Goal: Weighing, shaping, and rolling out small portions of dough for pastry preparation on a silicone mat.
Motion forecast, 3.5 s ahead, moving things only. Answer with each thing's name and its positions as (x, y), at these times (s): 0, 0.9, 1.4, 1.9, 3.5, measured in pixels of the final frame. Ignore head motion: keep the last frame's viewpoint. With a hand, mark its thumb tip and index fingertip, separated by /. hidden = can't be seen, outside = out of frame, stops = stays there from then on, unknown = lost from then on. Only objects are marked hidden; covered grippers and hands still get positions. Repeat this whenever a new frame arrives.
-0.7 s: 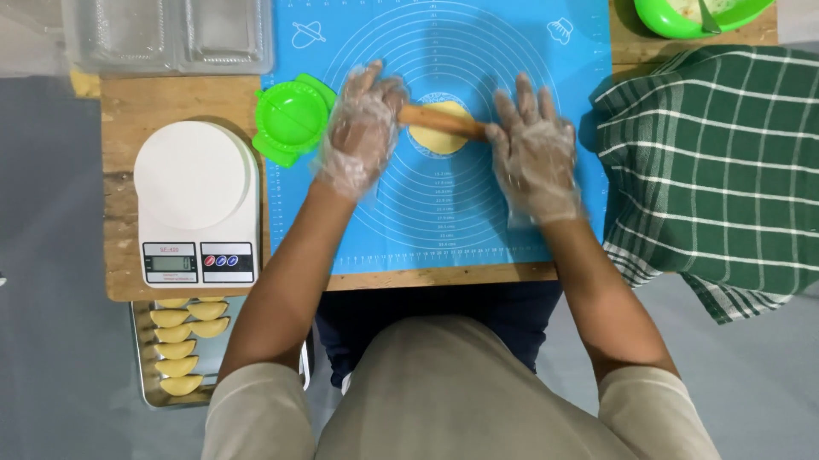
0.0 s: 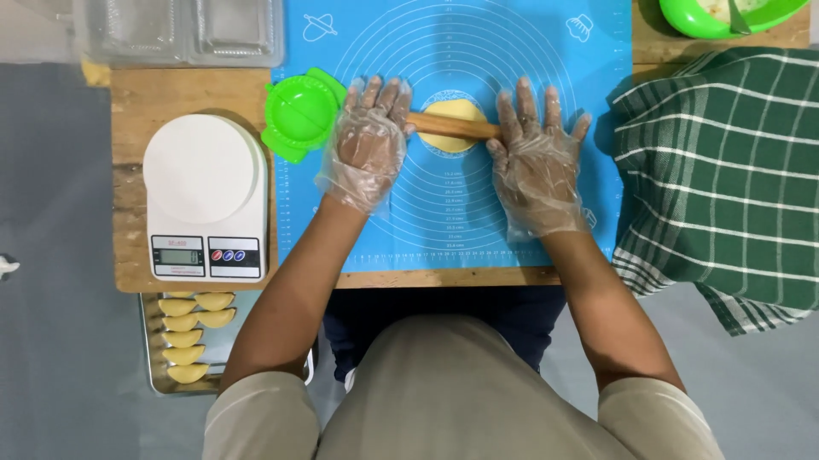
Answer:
wooden rolling pin: (452, 126) (452, 151) (458, 140) (462, 114) (463, 155)
left hand: (414, 129)/(409, 85) (398, 163)/(404, 148) (416, 145)/(412, 127) (432, 123)/(432, 97) (417, 156)/(416, 137)
right hand: (493, 138)/(504, 91) (496, 179)/(503, 128) (508, 124)/(516, 94) (495, 93)/(497, 52) (513, 172)/(517, 138)

